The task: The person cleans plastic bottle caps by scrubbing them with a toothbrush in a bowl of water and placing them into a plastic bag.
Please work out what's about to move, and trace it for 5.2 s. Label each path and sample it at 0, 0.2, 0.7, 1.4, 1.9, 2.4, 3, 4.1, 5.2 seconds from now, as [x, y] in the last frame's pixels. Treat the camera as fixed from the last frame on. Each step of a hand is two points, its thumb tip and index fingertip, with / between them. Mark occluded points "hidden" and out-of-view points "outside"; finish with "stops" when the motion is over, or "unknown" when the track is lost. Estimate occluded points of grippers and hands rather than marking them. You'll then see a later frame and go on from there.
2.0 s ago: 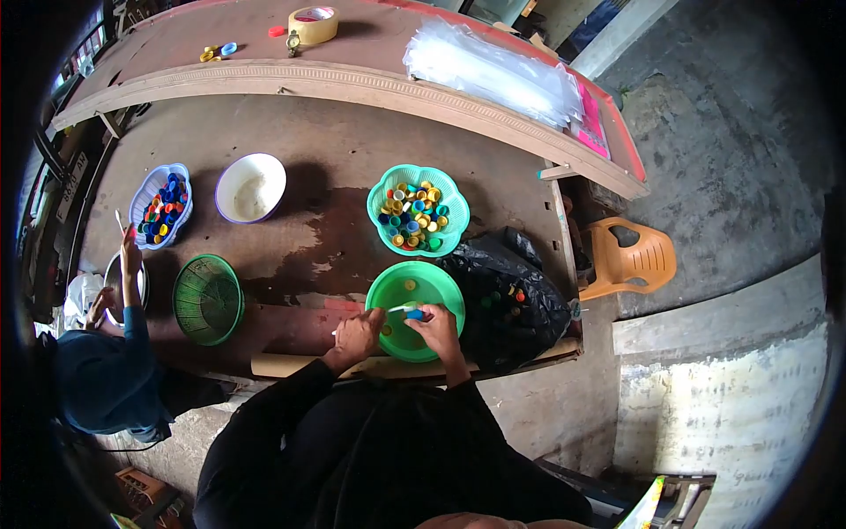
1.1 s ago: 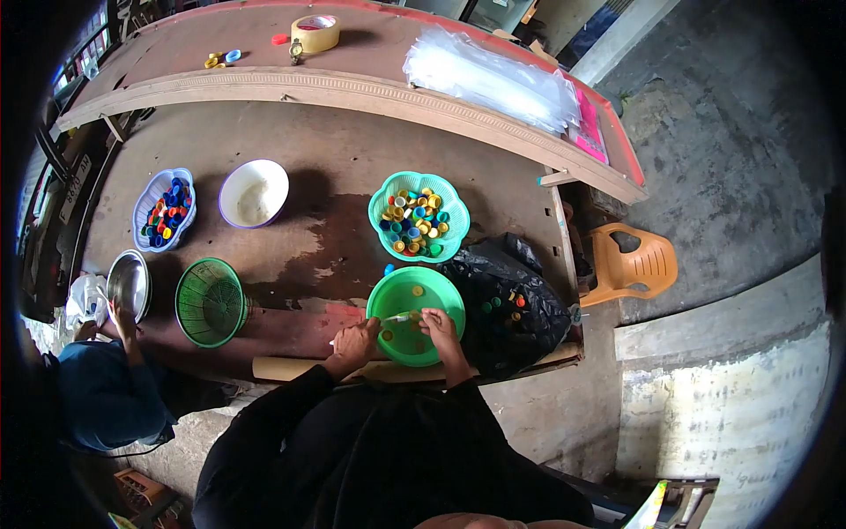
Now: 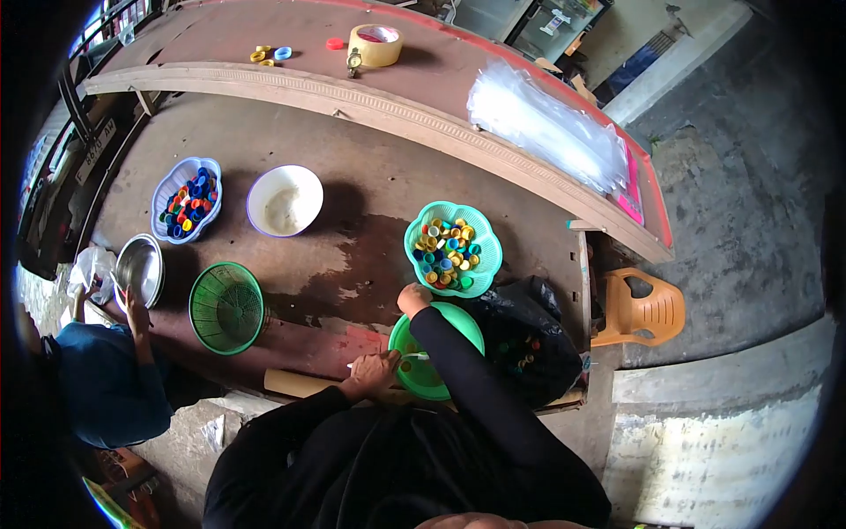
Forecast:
white and green toothbrush: [400, 357] [399, 357] [401, 357] [418, 353] [420, 353] [416, 354] [412, 350] [405, 351] [406, 353]
blue bottle cap: hidden hidden [434, 312] [439, 357] [438, 356] [444, 358] [444, 356] [437, 354] [444, 360]
right hand: [406, 291]/[412, 291] [406, 292]/[411, 292] [427, 317]/[430, 304] [446, 355]/[445, 346] [445, 354]/[445, 349] [450, 357]/[452, 351] [447, 357]/[449, 349] [434, 359]/[438, 349] [436, 357]/[441, 347]

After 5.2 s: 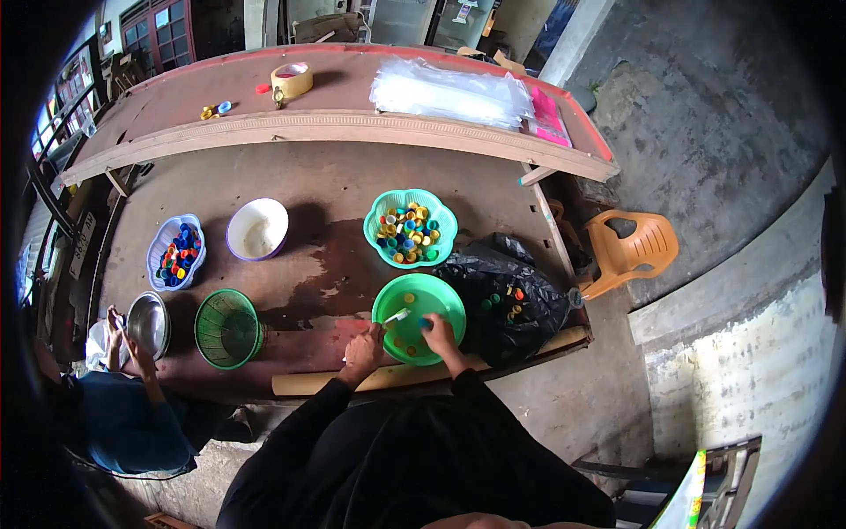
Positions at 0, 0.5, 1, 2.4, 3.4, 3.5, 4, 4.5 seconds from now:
white and green toothbrush: [386, 324] [395, 327] [390, 323] [402, 321] [400, 325] [399, 325] [402, 323] [403, 319]
blue bottle cap: [426, 324] [420, 324] [418, 321] [422, 315] [419, 317] [419, 313] [421, 309] [425, 307]
left hand: [384, 333]/[377, 331] [392, 335]/[385, 330] [391, 334]/[385, 332] [404, 329]/[397, 328] [403, 333]/[396, 336] [404, 333]/[398, 335] [406, 331]/[399, 333] [406, 327]/[399, 327]
right hand: [420, 325]/[422, 316] [416, 328]/[421, 310] [426, 320]/[421, 317] [427, 308]/[423, 306] [421, 316]/[417, 309] [425, 310]/[419, 308] [426, 304]/[422, 303] [430, 301]/[426, 302]

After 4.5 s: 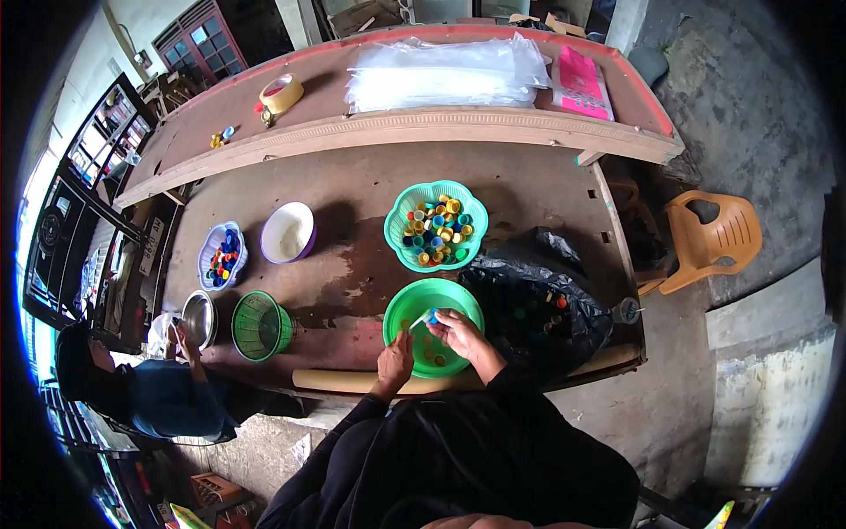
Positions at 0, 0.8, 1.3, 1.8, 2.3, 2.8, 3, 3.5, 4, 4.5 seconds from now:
blue bottle cap: [432, 319] [439, 326] [434, 321] [439, 314] [459, 319] hidden hidden hidden hidden hidden
right hand: [438, 313]/[435, 313] [431, 334]/[436, 307] [442, 318]/[435, 317] [435, 322]/[439, 307] [460, 322]/[460, 311] [426, 305]/[426, 299] [412, 327]/[410, 316] [430, 321]/[427, 314] [435, 324]/[431, 320] [431, 331]/[432, 319]

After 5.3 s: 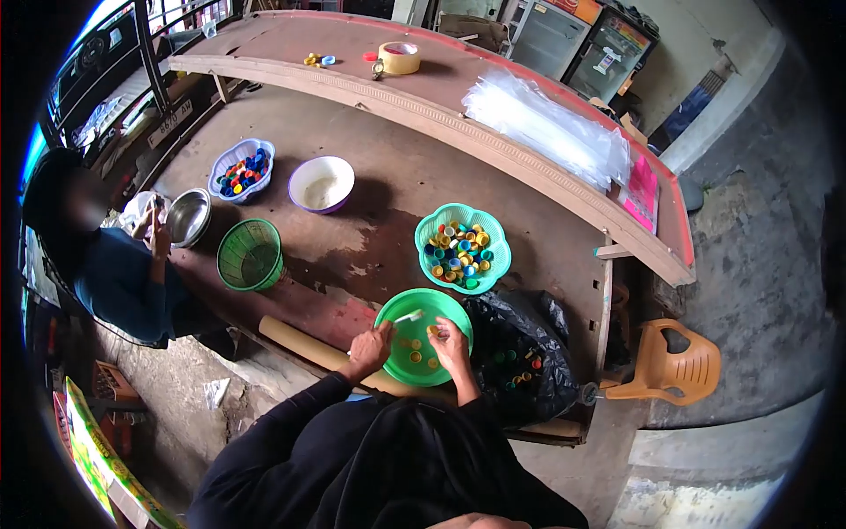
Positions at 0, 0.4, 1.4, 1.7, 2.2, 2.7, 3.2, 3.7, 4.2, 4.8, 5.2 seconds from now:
white and green toothbrush: [395, 323] [400, 335] [398, 333] [396, 332] [404, 333] [402, 341] [399, 337] [395, 332] [393, 334] [397, 333] [394, 326]
right hand: [430, 336]/[437, 317] [428, 334]/[424, 330] [436, 334]/[433, 332] [426, 340]/[429, 334] [437, 328]/[431, 326] [419, 342]/[427, 326] [426, 345]/[433, 329] [435, 338]/[430, 330] stops

